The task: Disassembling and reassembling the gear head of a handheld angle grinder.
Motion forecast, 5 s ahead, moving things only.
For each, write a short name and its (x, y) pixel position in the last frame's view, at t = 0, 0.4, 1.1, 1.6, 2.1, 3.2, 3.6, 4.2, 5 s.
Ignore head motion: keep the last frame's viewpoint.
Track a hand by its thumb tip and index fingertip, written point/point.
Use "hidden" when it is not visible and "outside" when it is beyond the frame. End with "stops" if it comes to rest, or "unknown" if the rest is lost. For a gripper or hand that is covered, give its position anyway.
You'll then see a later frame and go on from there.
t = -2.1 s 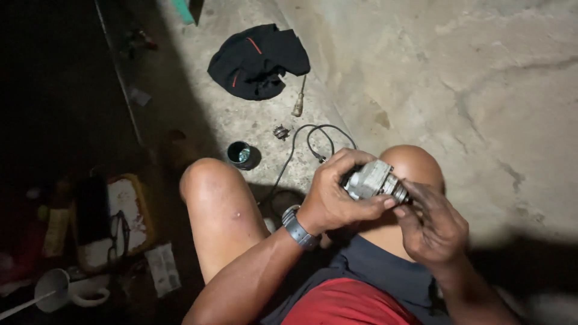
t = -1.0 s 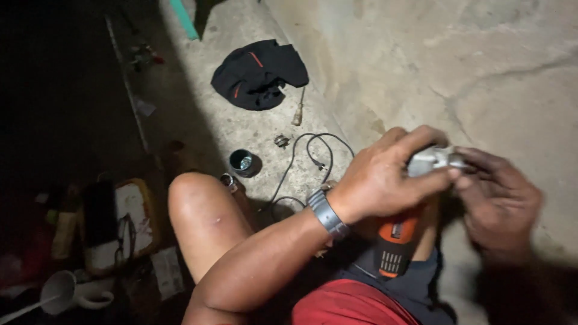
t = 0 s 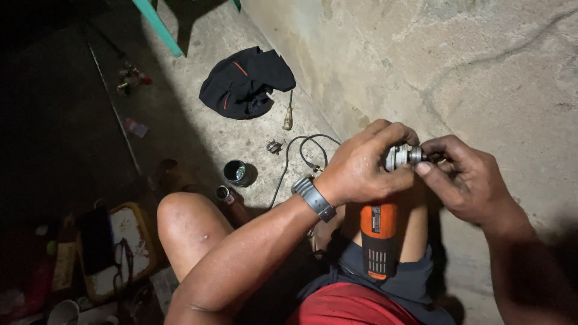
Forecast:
orange and black angle grinder with silver gear head: (380, 210) (383, 213) (375, 211) (367, 188) (248, 146) (229, 176) (237, 189) (245, 182) (246, 178)
left hand: (409, 172)/(414, 145) (414, 175)/(416, 145) (398, 176)/(400, 123) (383, 195)/(362, 142) (264, 160)/(230, 108) (216, 165)/(241, 171) (212, 192)/(234, 205) (229, 198)/(234, 192) (227, 192)/(226, 171)
right hand: (423, 168)/(423, 156) (426, 154)/(436, 177) (407, 146)/(409, 168) (413, 140)/(415, 162) (295, 110)/(293, 113) (277, 146)/(287, 161) (310, 153)/(285, 152) (282, 150)/(278, 148) (289, 165)/(283, 147)

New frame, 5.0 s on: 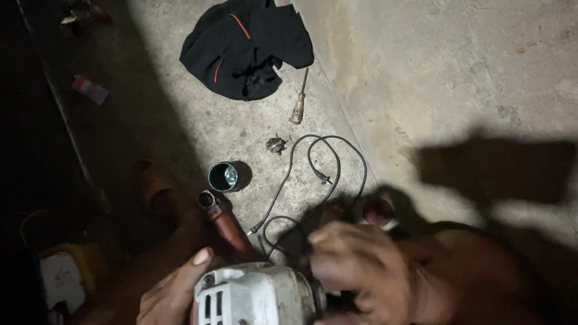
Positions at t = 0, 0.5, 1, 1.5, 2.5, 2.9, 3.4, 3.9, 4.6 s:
orange and black angle grinder with silver gear head: (244, 300) (248, 298) (244, 301) (257, 286) (263, 293) (260, 293) (267, 297) (265, 289) (269, 276)
left hand: (210, 295)/(211, 252) (210, 297)/(214, 254) (213, 314)/(216, 246) (262, 318)/(215, 237) outside/(221, 243) outside/(219, 244) outside/(221, 249) (260, 311)/(218, 244) (261, 311)/(219, 239)
right hand: (325, 320)/(314, 264) (316, 324)/(319, 276) (319, 322)/(317, 266) (305, 301)/(301, 253) (336, 265)/(286, 275) (341, 280)/(304, 244) (333, 259)/(287, 258) (335, 261)/(310, 269) (349, 237)/(330, 240)

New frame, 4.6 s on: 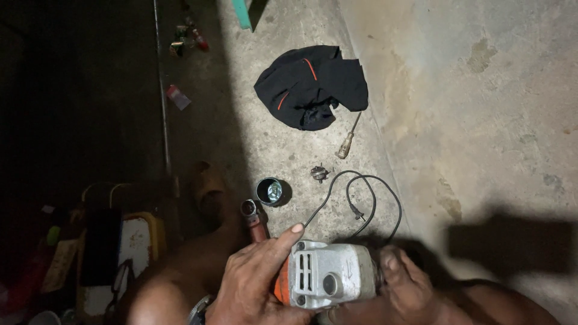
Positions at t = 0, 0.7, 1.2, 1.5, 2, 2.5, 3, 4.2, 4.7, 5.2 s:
left hand: (313, 297)/(296, 227) (318, 300)/(297, 226) (318, 312)/(296, 227) (319, 315)/(298, 229) (318, 317)/(295, 231) (320, 321)/(298, 232) (322, 319)/(298, 228) (319, 313)/(296, 230) (322, 308)/(298, 228) (322, 308)/(294, 224)
right hand: (389, 261)/(368, 263) (390, 261)/(344, 262) (374, 302)/(375, 258) (388, 279)/(358, 291) (382, 279)/(339, 280) (375, 310)/(364, 267) (342, 315)/(376, 265) (364, 309)/(374, 267) (369, 302)/(356, 272) (371, 288)/(355, 292)

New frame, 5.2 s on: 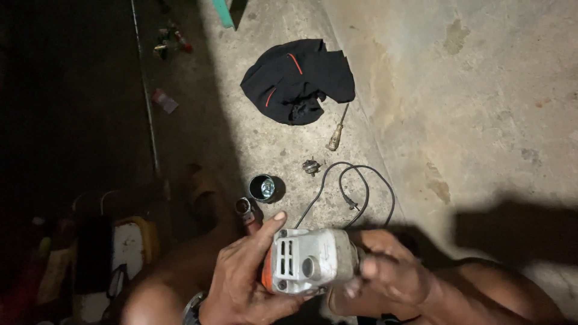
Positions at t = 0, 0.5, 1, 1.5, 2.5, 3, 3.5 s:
orange and black angle grinder with silver gear head: (303, 262) (304, 260) (306, 252) (317, 241) (382, 205) (371, 219) (402, 196)
left hand: (312, 292)/(280, 213) (313, 294)/(280, 213) (317, 291)/(281, 211) (338, 284)/(301, 200) unknown
right hand: (357, 268)/(344, 275) (355, 274)/(352, 271) (366, 250)/(355, 240) (384, 224)/(372, 200) (361, 226)/(354, 207) (357, 234)/(354, 218) (429, 212)/(369, 236)

